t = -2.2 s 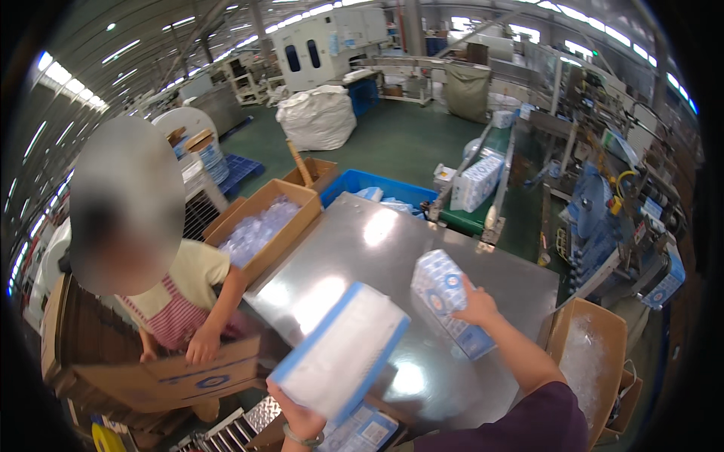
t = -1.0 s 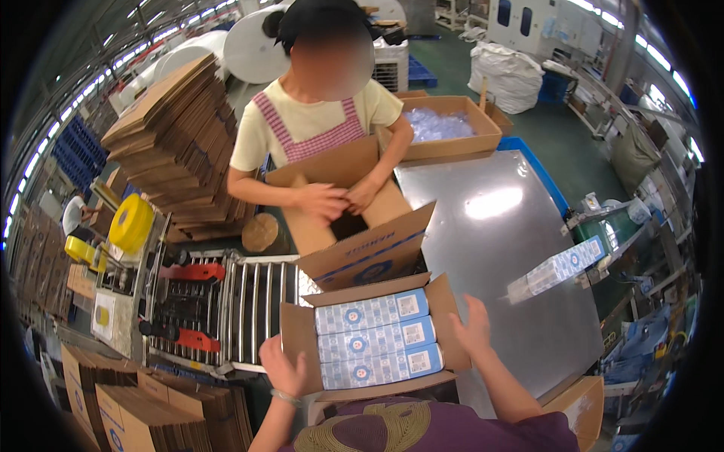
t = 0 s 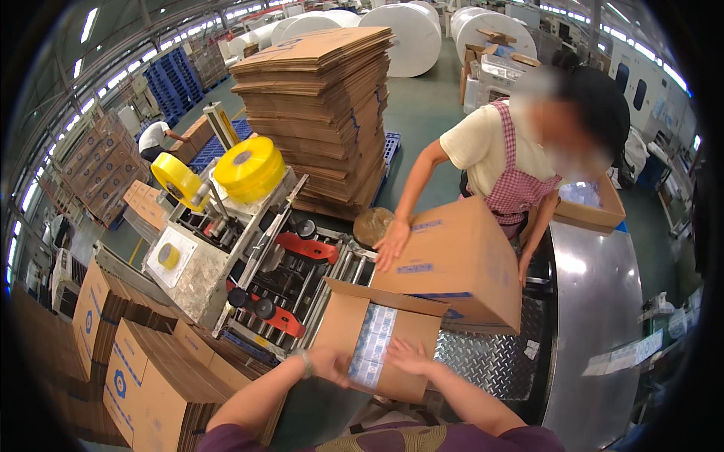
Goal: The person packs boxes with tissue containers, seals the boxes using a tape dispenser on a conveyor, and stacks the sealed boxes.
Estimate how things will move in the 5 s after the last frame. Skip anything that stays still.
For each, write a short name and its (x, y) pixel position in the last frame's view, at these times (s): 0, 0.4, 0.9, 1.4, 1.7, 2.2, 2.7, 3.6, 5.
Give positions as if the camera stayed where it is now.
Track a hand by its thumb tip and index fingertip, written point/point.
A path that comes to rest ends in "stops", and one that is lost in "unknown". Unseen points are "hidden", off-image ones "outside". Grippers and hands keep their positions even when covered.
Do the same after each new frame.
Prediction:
brown MANHUA cardboard box: (379, 345) (380, 342) (364, 338) (318, 283) (299, 277) (268, 283) (268, 283) hidden hidden
brown MANHUA cardboard box: (138, 384) (138, 384) (138, 384) (138, 384) (138, 384) (132, 402) (123, 407) (517, 397) (528, 388)
left hand: (344, 386)/(343, 364) (389, 311)/(377, 281) (373, 351)/(363, 326) (337, 294)/(327, 276) (312, 300)/(303, 283) (195, 411)/(187, 395) (146, 429)/(145, 428) (449, 369)/(441, 351) (476, 433)/(495, 397)
right hand: (384, 369)/(390, 343) (411, 367)/(440, 338) (427, 343)/(432, 341) (375, 291)/(390, 286) (351, 274)/(370, 267) (361, 320)/(363, 313) (415, 349)/(413, 345) (536, 393)/(544, 384) (561, 354)/(564, 338)

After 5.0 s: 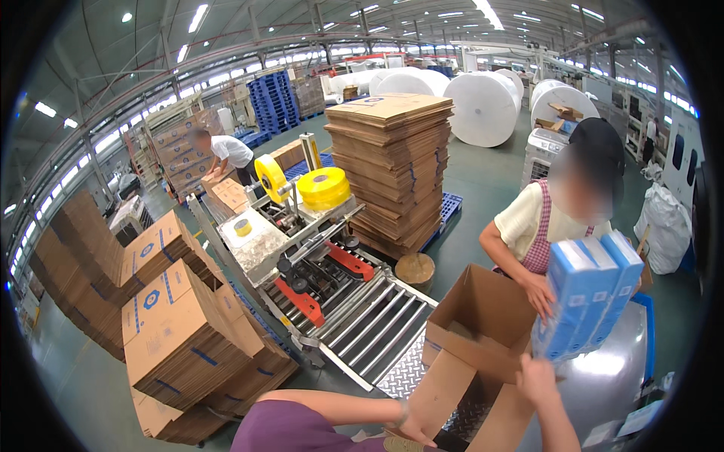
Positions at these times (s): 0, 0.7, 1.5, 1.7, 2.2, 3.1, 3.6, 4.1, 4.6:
brown MANHUA cardboard box: (469, 395) (412, 379) (480, 405) (476, 396) (473, 395) (437, 411) (470, 400) stops
blue and white tissue pack: hidden hidden hidden hidden hidden (603, 431) (600, 427) outside (538, 412)
blue and white tissue pack: hidden hidden hidden hidden hidden (633, 389) (633, 389) (626, 396) outside
left hand: (417, 440)/(448, 413) (365, 333)/(369, 332) (460, 396)/(451, 373) (457, 399)/(460, 371) (419, 382)/(424, 370) (401, 360)/(392, 340) (557, 446)/(579, 420) (556, 448)/outside (489, 407)/(513, 394)
right hand: (516, 381)/(521, 365) (490, 408)/(493, 410) (419, 426)/(428, 412) (486, 432)/(503, 414) (506, 446)/(526, 424) (588, 441)/(611, 424) (609, 422)/(616, 426) (607, 428)/(628, 417) unknown

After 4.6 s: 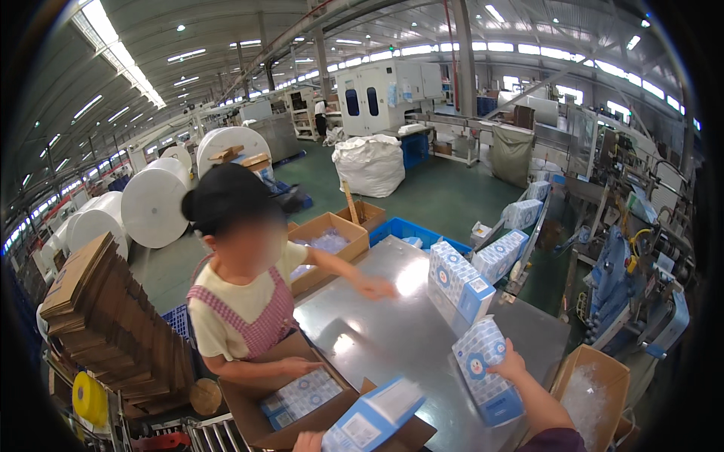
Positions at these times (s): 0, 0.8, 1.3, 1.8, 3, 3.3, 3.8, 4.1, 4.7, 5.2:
blue and white tissue pack: (373, 420) hidden hidden outside stops
blue and white tissue pack: (486, 371) (365, 438) (353, 447) stops
small clear plastic packet: hidden hidden hidden hidden hidden (557, 430) outside outside outside hidden
left hand: outside/(336, 435) outside (389, 386)/(388, 371) (386, 450)/(389, 439) outside outside outside outside outside outside
right hand: (486, 374)/(509, 339) outside (430, 390)/(433, 376) (541, 444)/(549, 440) outside (555, 428)/(563, 424) outside/(420, 443) outside outside (439, 432)/(441, 411)

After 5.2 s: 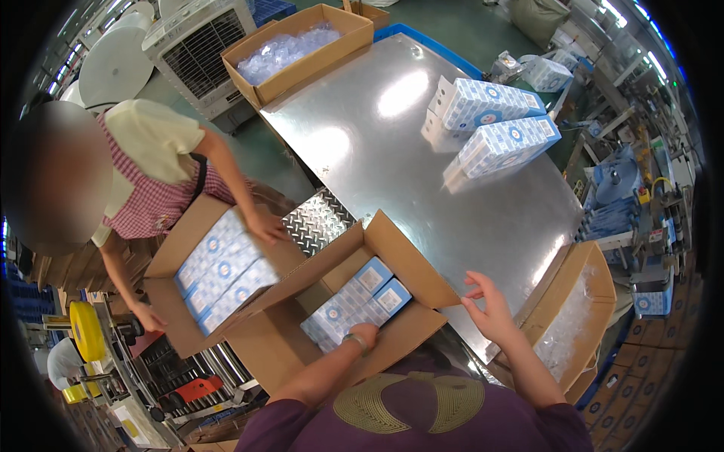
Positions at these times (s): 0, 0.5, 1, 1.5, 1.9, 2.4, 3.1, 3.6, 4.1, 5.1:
blue and white tissue pack: (506, 148) (509, 143) (442, 178) (418, 175) (354, 270) (374, 332) (366, 335) (376, 331) hidden hidden
blue and white tissue pack: (489, 105) (489, 105) (489, 105) (471, 139) (486, 184) (364, 216) (333, 289) (335, 293) hidden hidden
blue and white tissue pack: (545, 75) (545, 75) (545, 75) (545, 75) (545, 75) (545, 75) (545, 75) (485, 96) (463, 123) (442, 242)
blue and white tissue pack: hidden hidden (512, 79) (512, 79) (512, 79) (512, 79) (512, 79) (512, 79) (512, 79) (513, 233)
left hand: (374, 337)/(375, 336) (339, 315)/(339, 312) (418, 217)/(423, 177) (407, 200)/(417, 160) (342, 308)/(300, 282) (376, 347)/(366, 316) (358, 313)/(345, 296) (376, 299)/(367, 276) (399, 231)/(391, 206) (377, 278)/(332, 246)
right hand: (464, 301)/(469, 273) (529, 177)/(522, 148) (452, 156)/(447, 110) (475, 146)/(487, 117) (493, 188)/(507, 161) (389, 281)/(391, 232) (341, 303)/(328, 297) (499, 151)/(508, 129) (452, 161)/(448, 132) (502, 249)/(528, 208)

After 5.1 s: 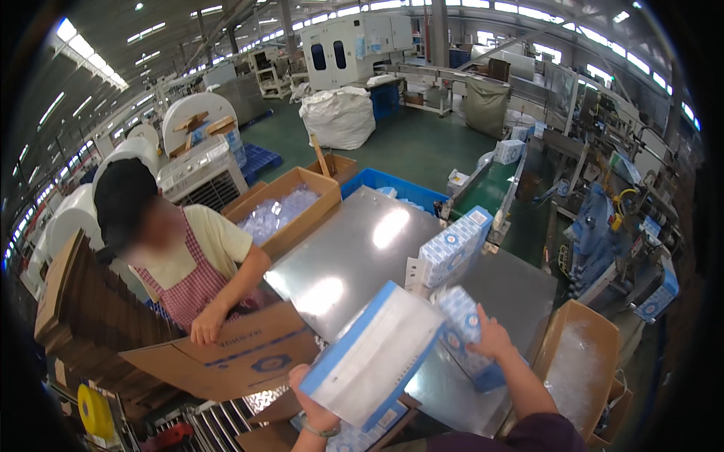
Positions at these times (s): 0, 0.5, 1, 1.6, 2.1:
brown MANHUA cardboard box: (328, 427) (328, 427) (328, 427) (318, 430) outside
blue and white tissue pack: (373, 356) (347, 442) (335, 423) (316, 435) (316, 435)
blue and white tissue pack: (466, 333) (389, 355) (314, 404) (294, 415) (294, 415)
left hand: (345, 388)/(309, 369) (351, 443)/(327, 423) outside/(313, 436) outside outside
right hand: (467, 349)/(482, 307) (403, 376)/(401, 354) (332, 416)/(316, 408) (358, 408)/(355, 401) outside

